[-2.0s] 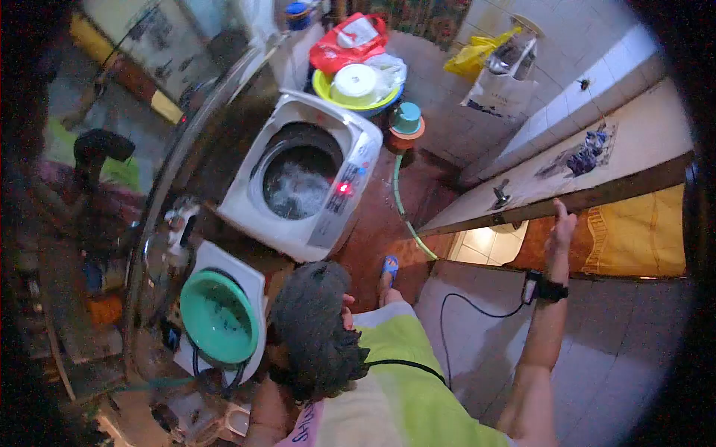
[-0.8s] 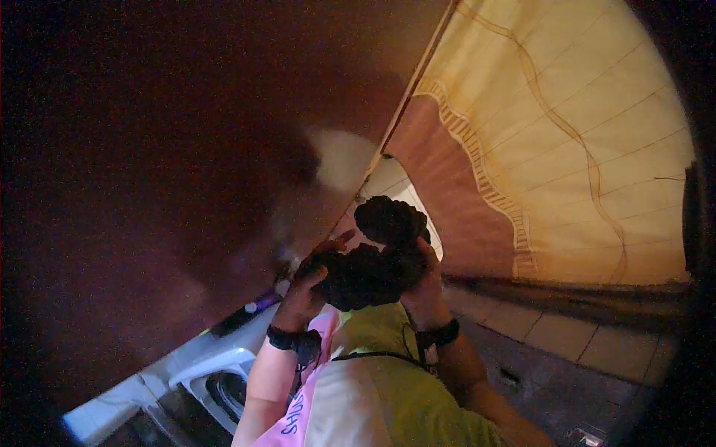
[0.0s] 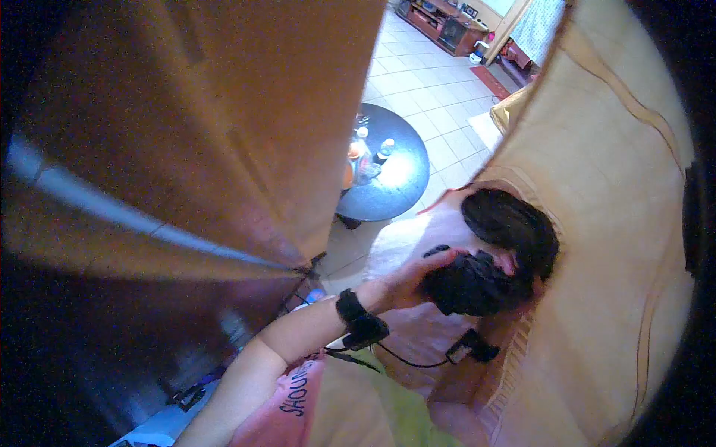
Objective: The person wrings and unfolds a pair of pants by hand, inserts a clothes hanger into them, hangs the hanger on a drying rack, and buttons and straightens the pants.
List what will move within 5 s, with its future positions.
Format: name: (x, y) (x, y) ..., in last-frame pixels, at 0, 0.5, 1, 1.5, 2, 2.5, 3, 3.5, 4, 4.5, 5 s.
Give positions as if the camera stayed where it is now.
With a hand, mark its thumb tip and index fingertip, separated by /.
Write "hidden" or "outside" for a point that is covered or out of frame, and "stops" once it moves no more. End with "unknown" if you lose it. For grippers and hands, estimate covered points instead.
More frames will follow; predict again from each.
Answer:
dark gray pants: (498, 259) (547, 326) (528, 205) (531, 88) (522, 25) outside outside outside outside outside outside
yellow and brown door curtain: (582, 257) (573, 376) hidden hidden hidden hidden hidden hidden hidden hidden hidden
left hand: (452, 250)/(472, 254) (544, 289)/(547, 288) (537, 202)/(545, 201) (533, 93)/(542, 86) (522, 22)/(520, 23) outside outside outside outside outside outside
right hand: (540, 287)/(524, 253) (543, 364)/(547, 349) (527, 236)/(518, 230) (545, 108)/(534, 101) (528, 30)/(520, 25) outside outside outside outside outside outside

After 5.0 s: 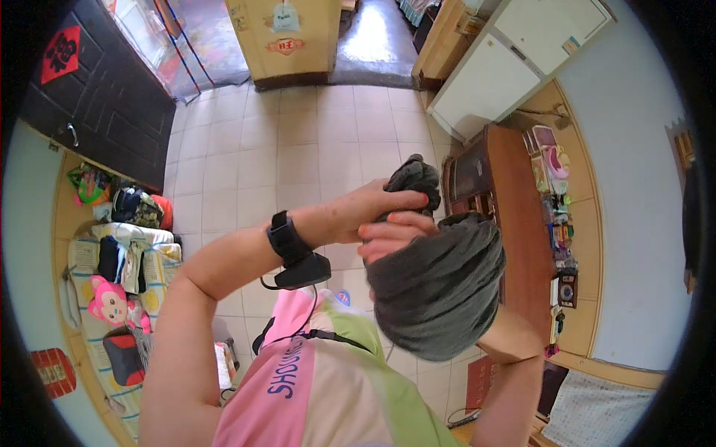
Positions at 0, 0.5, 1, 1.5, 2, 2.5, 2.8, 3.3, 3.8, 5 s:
dark gray pants: (434, 279) (322, 77) (330, 15) (406, 3) outside (247, 34) (224, 105) (185, 67) (186, 112) (234, 105)
left hand: (421, 191)/(416, 204) (323, 56)/(328, 37) outside outside (304, 22)/(331, 31) (219, 86)/(240, 65) (201, 97)/(195, 109) (138, 110)/(149, 104) (145, 111)/(141, 122) (262, 69)/(256, 61)
right hand: (373, 268)/(376, 256) (284, 107)/(279, 97) (312, 40)/(306, 36) (389, 13)/(382, 9) (332, 5)/(324, 5) (255, 22)/(236, 35) (241, 104)/(234, 101) (200, 52)/(206, 68) (208, 108)/(202, 111) (244, 113)/(236, 130)

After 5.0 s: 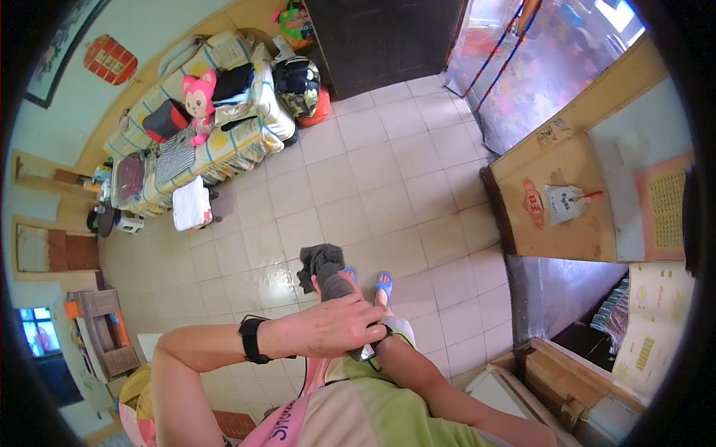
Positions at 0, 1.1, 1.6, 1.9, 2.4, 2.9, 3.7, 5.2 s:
dark gray pants: (333, 285) (305, 225) (179, 190) (122, 227) (99, 249) (131, 234) (82, 268) (84, 241)
left hand: (359, 344)/(373, 332) (247, 205)/(230, 204) (183, 177)/(183, 167) (125, 231)/(128, 220) (96, 263)/(103, 254) (112, 250)/(109, 240) (95, 274)/(97, 275) (86, 217)/(90, 219)
right hand: (355, 271)/(325, 273) (294, 346)/(292, 299) (197, 289)/(197, 255) (134, 273)/(143, 276) (90, 237)/(93, 244) (144, 192)/(148, 200) (85, 298)/(91, 291) (82, 279)/(86, 271)

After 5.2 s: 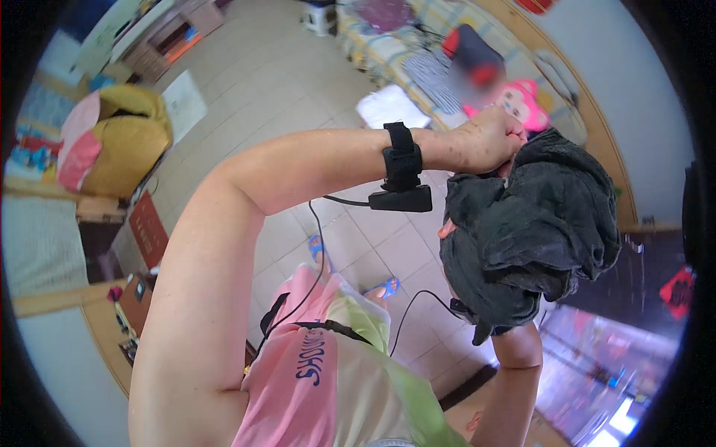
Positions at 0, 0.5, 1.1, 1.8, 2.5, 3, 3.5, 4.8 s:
dark gray pants: (526, 229) (586, 333) (575, 288) (544, 350) (520, 434) (525, 432) outside (534, 423)
left hand: (517, 145)/(513, 157) (598, 277)/(600, 273) (562, 248)/(560, 257) (564, 325)/(555, 331) (552, 419)/(557, 416) (579, 425)/(582, 424) outside (571, 373)/(573, 379)
right hand: (501, 326)/(500, 299) (573, 330)/(574, 315) (593, 293)/(588, 278) (529, 366)/(528, 352) outside outside (556, 446)/outside outside

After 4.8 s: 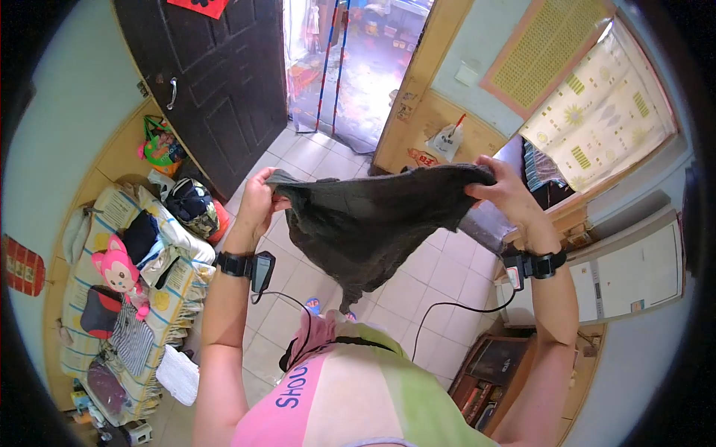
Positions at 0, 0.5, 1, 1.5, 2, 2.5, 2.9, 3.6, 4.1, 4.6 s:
dark gray pants: (364, 223) (424, 97) (345, 175) (344, 194) (367, 187) (391, 153) (364, 177) (351, 182) (425, 205) (465, 203)
left hand: (279, 184)/(287, 173) outside (261, 128)/(263, 126) (295, 113)/(305, 118) (298, 158)/(301, 153) (296, 72)/(294, 62) (300, 100)/(301, 100) (306, 197)/(313, 198) (384, 106)/(391, 104) (415, 113)/(424, 115)
right hand: (469, 184)/(465, 175) (584, 84)/(576, 73) (434, 152)/(424, 146) (433, 179)/(437, 176) (470, 173)/(466, 167) (515, 127)/(507, 124) (466, 134)/(456, 126) (483, 188)/(474, 190) (547, 188)/(538, 177) (558, 223)/(551, 211)

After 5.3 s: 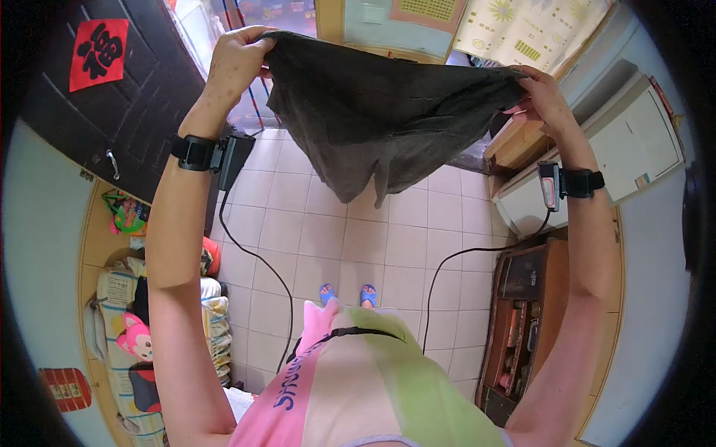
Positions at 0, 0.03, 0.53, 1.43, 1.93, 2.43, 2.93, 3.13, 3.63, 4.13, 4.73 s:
dark gray pants: (380, 114) (379, 117) (339, 167) (341, 198) (386, 188) (422, 167) (347, 149) (326, 159) (277, 179) (257, 154) (279, 154)
left hand: (269, 37)/(276, 33) (268, 39)/(275, 34) (234, 91)/(243, 86) (270, 167)/(274, 165) (308, 90)/(313, 89) (349, 96)/(360, 91) (270, 70)/(282, 62) (257, 73)/(268, 66) (221, 83)/(236, 74) (181, 89)/(204, 72) (219, 87)/(242, 97)
right hand: (519, 78)/(507, 69) (518, 78)/(506, 69) (464, 84)/(451, 79) (446, 112)/(439, 113) (537, 111)/(521, 99) (559, 187)/(550, 164) (385, 282)/(377, 256) (332, 292)/(320, 270) (262, 313)/(254, 298) (283, 307)/(272, 305) (314, 126)/(317, 129)

